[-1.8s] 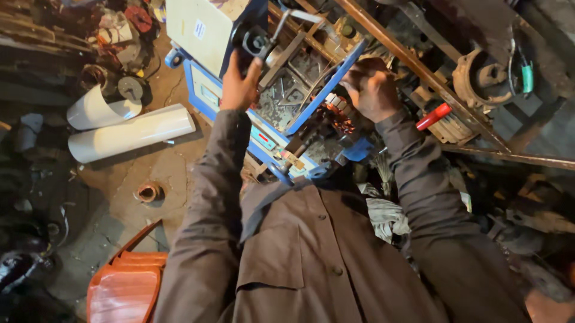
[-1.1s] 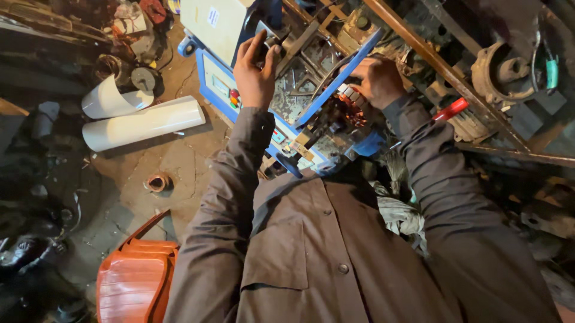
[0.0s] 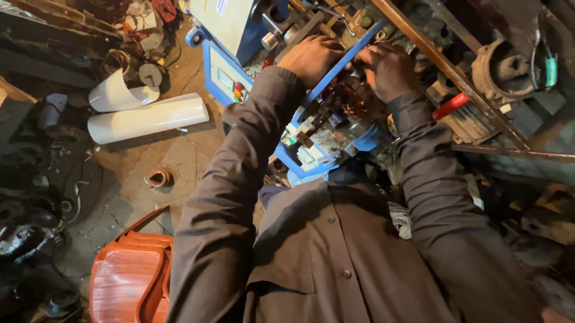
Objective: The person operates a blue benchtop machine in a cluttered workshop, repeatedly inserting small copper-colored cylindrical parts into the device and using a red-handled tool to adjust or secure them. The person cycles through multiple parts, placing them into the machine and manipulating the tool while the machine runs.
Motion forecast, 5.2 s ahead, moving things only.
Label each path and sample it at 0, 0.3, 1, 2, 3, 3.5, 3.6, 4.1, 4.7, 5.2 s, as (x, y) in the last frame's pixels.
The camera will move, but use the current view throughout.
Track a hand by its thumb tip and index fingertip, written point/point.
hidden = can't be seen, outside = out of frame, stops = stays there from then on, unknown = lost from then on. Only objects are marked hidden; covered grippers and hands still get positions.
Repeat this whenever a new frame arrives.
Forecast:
red-handled lever tool: (447, 109) (447, 109) (444, 130) (415, 178) (430, 182) (430, 182) (419, 177) (437, 140) (430, 132) (442, 126)
copper-wound stator: (350, 94) (350, 95) (351, 97) (353, 107) (346, 103) (357, 106) stops
left hand: (344, 72)/(349, 56) (357, 75)/(348, 59) (356, 85)/(347, 59) (341, 64)/(337, 57) (350, 84)/(341, 65) (343, 93)/(343, 63) (344, 94)/(340, 65) (346, 95)/(337, 67) (352, 75)/(346, 62) (347, 79)/(342, 63)
right hand: (369, 64)/(358, 55) (373, 68)/(365, 53) (494, 96)/(467, 104) (424, 161)/(414, 168) (349, 105)/(358, 93) (375, 152)/(391, 135) (385, 168)/(393, 156) (413, 131)/(422, 127) (416, 100)/(421, 102) (363, 94)/(356, 82)

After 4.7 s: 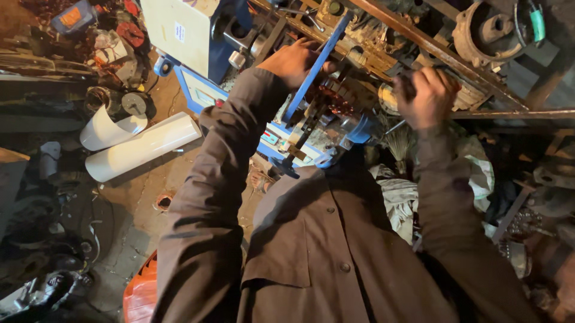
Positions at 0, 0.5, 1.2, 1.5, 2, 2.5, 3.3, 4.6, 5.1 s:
red-handled lever tool: (417, 109) (428, 102) (428, 102) (428, 102) (428, 102) (428, 102) (428, 102) (419, 105) (416, 103)
left hand: (328, 68)/(322, 56) (324, 73)/(317, 58) (324, 69)/(323, 58) (302, 68)/(306, 52) (276, 89)/(268, 86) (275, 92)/(266, 89) (274, 91)/(266, 91) (274, 46)/(260, 48) (282, 14)/(275, 14)
right hand: (398, 81)/(403, 81) (343, 86)/(334, 75) (344, 91)/(337, 90) (343, 94)/(331, 89) (341, 92)/(327, 89) (342, 93)/(332, 93) (343, 92)/(327, 91) (408, 73)/(414, 79) (407, 69)/(412, 75)

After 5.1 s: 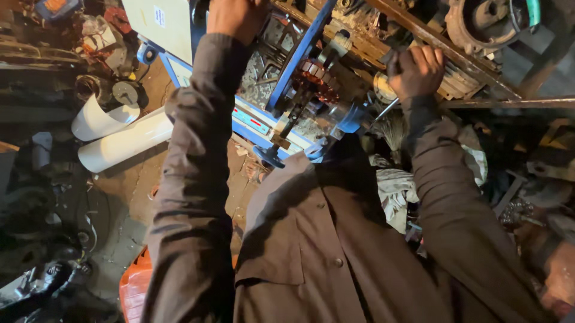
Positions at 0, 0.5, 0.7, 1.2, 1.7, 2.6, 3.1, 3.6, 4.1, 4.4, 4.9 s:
metal winding crank arm: hidden (232, 31) (214, 30) hidden hidden (228, 24) stops
left hand: outside outside (207, 43)/(201, 60) (233, 3)/(233, 0) (203, 108)/(205, 108) (248, 118)/(224, 102) (246, 128)/(227, 103) (295, 149)/(269, 121) (291, 134)/(267, 112) stops
right hand: (400, 55)/(405, 62) (401, 56)/(405, 64) (399, 56)/(404, 63) (399, 56)/(404, 63) (400, 54)/(401, 60) (403, 58)/(403, 62) (405, 52)/(406, 60) (405, 50)/(408, 57) (407, 49)/(410, 59) (408, 49)/(410, 60) (411, 47)/(412, 58)

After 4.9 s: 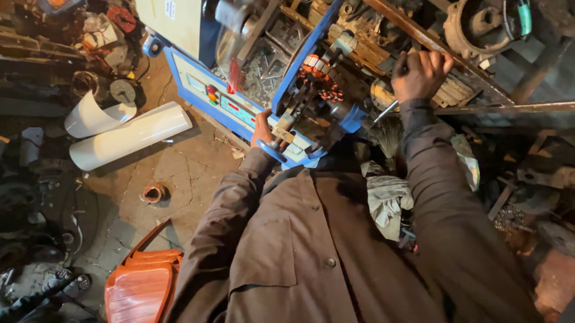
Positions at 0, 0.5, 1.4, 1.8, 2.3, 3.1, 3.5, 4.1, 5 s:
left hand: (291, 133)/(268, 110) (291, 139)/(259, 112) (293, 150)/(273, 126) (292, 151)/(273, 128) (292, 152)/(273, 128) (293, 149)/(272, 129) (293, 150)/(274, 128) (295, 147)/(273, 127) (295, 147)/(277, 137)

